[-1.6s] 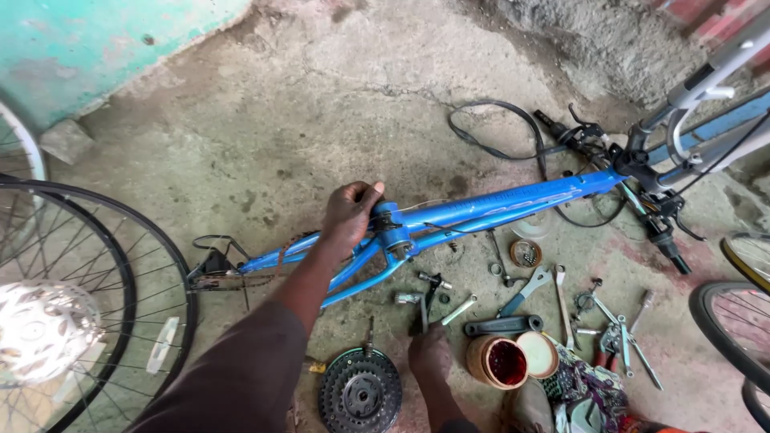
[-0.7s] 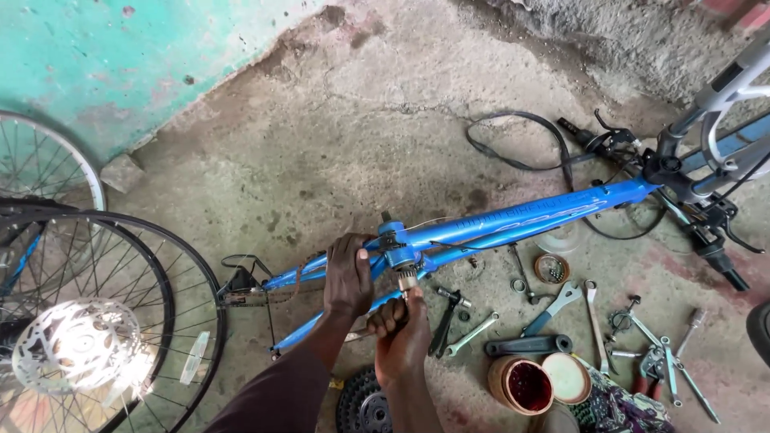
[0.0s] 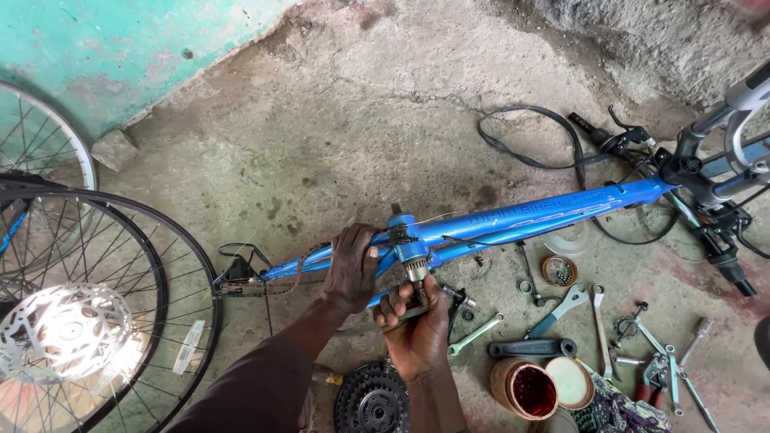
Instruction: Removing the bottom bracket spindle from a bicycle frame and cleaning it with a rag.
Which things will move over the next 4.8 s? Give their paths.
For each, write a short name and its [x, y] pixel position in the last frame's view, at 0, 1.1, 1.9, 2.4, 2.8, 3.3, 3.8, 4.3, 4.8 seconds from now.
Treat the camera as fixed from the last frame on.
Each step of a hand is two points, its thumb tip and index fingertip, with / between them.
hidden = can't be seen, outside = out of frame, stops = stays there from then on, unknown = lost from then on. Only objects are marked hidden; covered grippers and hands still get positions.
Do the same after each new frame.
L-shaped splined bottom bracket wrench: [409, 313] [413, 308] [407, 316] [444, 293] [419, 308] [403, 311] [403, 310] [437, 284] [442, 288]
right hand: [433, 277]/[408, 294] [434, 270]/[424, 298] [445, 271]/[434, 297] [423, 274]/[425, 301] [435, 274]/[410, 276] [445, 265]/[422, 266] [446, 262]/[423, 265] [414, 266]/[426, 273] [428, 276]/[416, 287]

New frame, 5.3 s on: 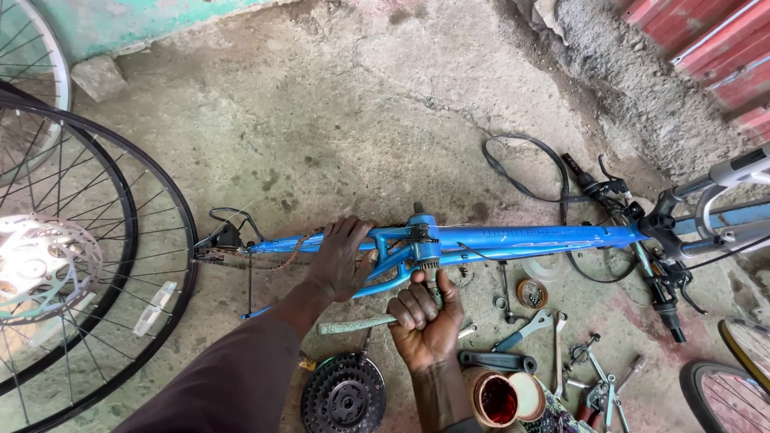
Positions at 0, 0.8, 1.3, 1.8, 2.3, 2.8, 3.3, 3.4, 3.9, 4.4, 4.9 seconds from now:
L-shaped splined bottom bracket wrench: [397, 318] [435, 303] [401, 313] [400, 312] [429, 283] [399, 312] [395, 313] [400, 311] [402, 312] [399, 317] [429, 285]
right hand: [445, 272]/[428, 277] [424, 285]/[435, 278] [434, 266]/[416, 267] [442, 266]/[418, 261] [412, 269]/[439, 262] [430, 270]/[420, 271] [441, 262]/[416, 259] [425, 262]/[430, 282] [428, 270]/[428, 279] [436, 272]/[423, 274] [415, 275]/[442, 266]

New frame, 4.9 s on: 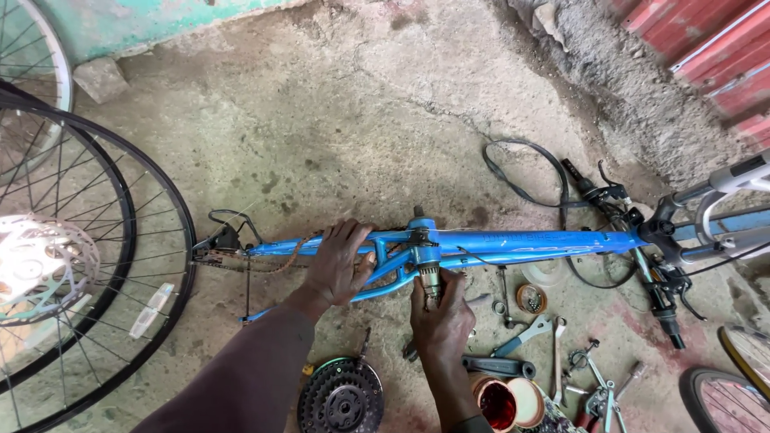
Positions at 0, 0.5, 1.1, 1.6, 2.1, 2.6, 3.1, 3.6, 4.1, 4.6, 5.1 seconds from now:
L-shaped splined bottom bracket wrench: [432, 293] [403, 321] [432, 294] [405, 348] [393, 373] stops
right hand: [418, 283]/[444, 275] [443, 281]/[419, 279] [416, 282]/[440, 278] [399, 340]/[415, 344] [446, 267]/[428, 269] [448, 266]/[430, 268] [421, 267]/[441, 268] [454, 263]/[433, 266] [416, 269]/[444, 267] [448, 258]/[429, 264] [449, 263]/[439, 272]

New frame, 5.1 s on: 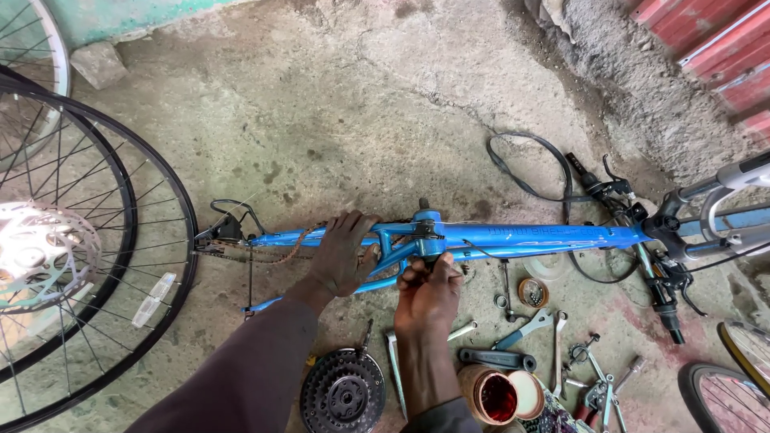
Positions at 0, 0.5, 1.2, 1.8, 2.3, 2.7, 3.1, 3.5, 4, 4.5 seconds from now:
L-shaped splined bottom bracket wrench: [395, 368] [395, 368] [416, 370] [409, 337] [405, 321] [407, 321] [404, 317] [413, 317] [435, 288] [410, 323]
left hand: [374, 239]/[384, 218] [399, 276]/[382, 213] [388, 274]/[365, 225] [393, 271]/[360, 224] [380, 270]/[361, 223] [382, 274]/[367, 223] stops
right hand: [453, 257]/[443, 266] [434, 294]/[435, 305] [438, 331]/[421, 363] [450, 295]/[431, 315] [449, 280]/[415, 277] [449, 283]/[418, 281] [451, 276]/[421, 268] [451, 274]/[425, 272] [418, 271]/[423, 281] [436, 284]/[413, 286]

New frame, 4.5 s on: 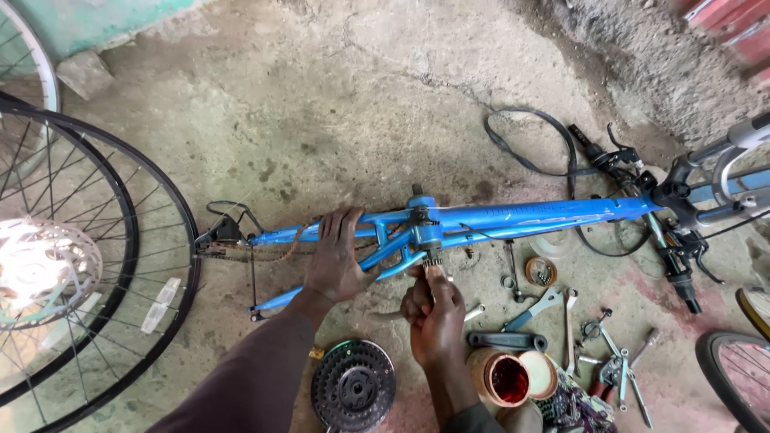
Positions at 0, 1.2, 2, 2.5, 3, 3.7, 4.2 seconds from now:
L-shaped splined bottom bracket wrench: [409, 310] [430, 280] [410, 302] [393, 304] [430, 277] [392, 319] [392, 319]
right hand: [434, 270]/[412, 273] [444, 254]/[412, 251] [442, 260]/[414, 259] [448, 259]/[419, 250] [411, 267]/[424, 265] [459, 261]/[426, 262] [414, 248]/[435, 249]

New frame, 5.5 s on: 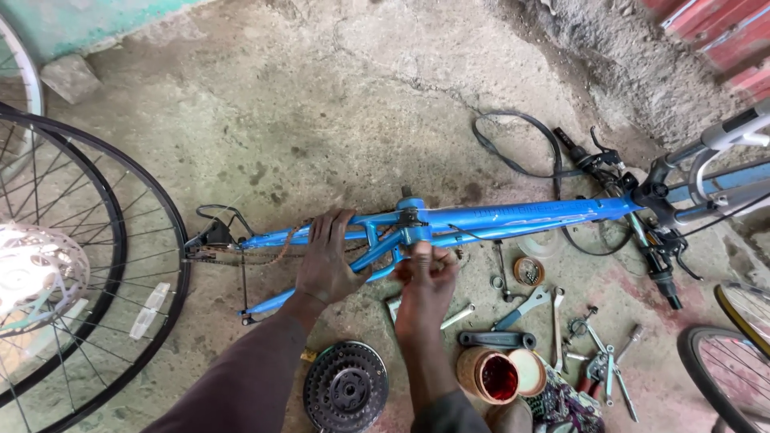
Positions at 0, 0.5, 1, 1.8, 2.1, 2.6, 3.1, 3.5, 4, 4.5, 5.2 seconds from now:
bottom bracket cup: [417, 247] [418, 250] [420, 250] [418, 249] [416, 248] [417, 252] [417, 253] [416, 252] [419, 251] [421, 260] [421, 269]
right hand: [425, 245]/[432, 253] [413, 246]/[436, 246] [408, 251]/[431, 250] [438, 247]/[428, 254] [440, 245]/[421, 251] [441, 252]/[416, 256] [420, 254]/[433, 257] [411, 253]/[433, 254] [407, 245]/[431, 252] [415, 267]/[435, 260] [418, 283]/[430, 266]

